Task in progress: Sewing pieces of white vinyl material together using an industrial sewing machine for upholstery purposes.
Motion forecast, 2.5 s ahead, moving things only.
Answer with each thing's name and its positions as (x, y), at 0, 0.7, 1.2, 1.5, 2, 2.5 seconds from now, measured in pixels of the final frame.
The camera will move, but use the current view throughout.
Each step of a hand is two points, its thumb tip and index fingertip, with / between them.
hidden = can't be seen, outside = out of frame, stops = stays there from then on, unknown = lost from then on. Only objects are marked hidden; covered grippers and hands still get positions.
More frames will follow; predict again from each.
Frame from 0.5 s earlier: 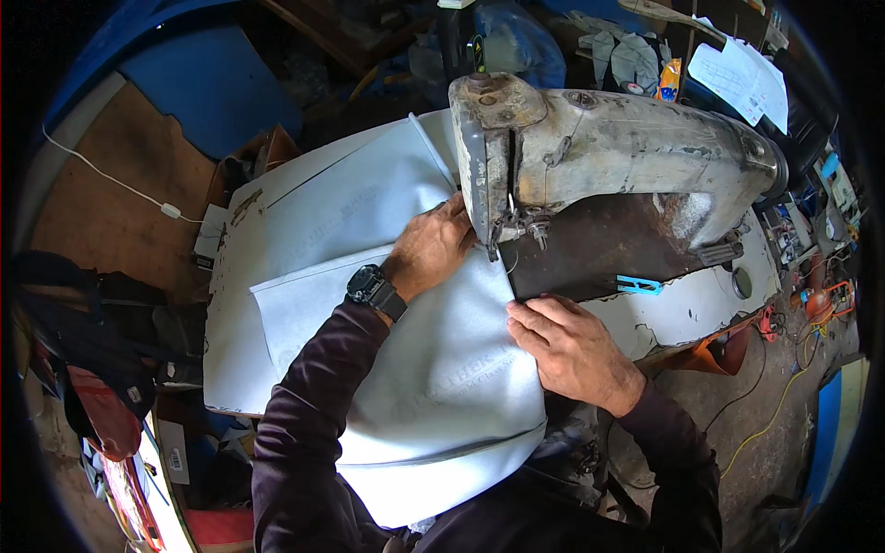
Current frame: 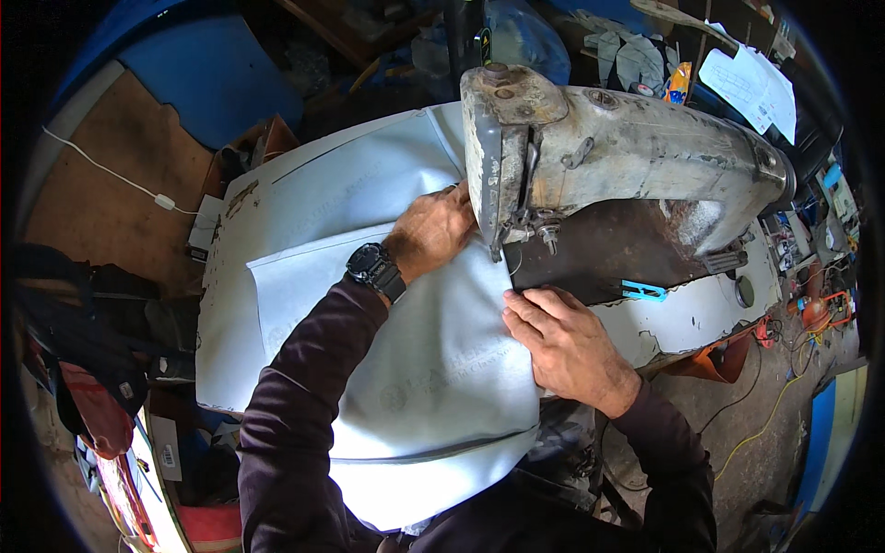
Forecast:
white vinyl upholstery cover: (411, 315) (406, 321) (394, 331) (364, 327) (392, 353) (421, 377)
left hand: (473, 227)/(484, 203) (455, 191)/(465, 173) (350, 423)/(342, 410) (278, 391)/(277, 390) (292, 369)/(289, 365) (445, 405)/(457, 382)
right hand: (529, 342)/(513, 311) (518, 304)/(499, 284) (459, 434)/(453, 413) (397, 428)/(393, 411) (487, 514)/(501, 516) (542, 411)/(551, 406)

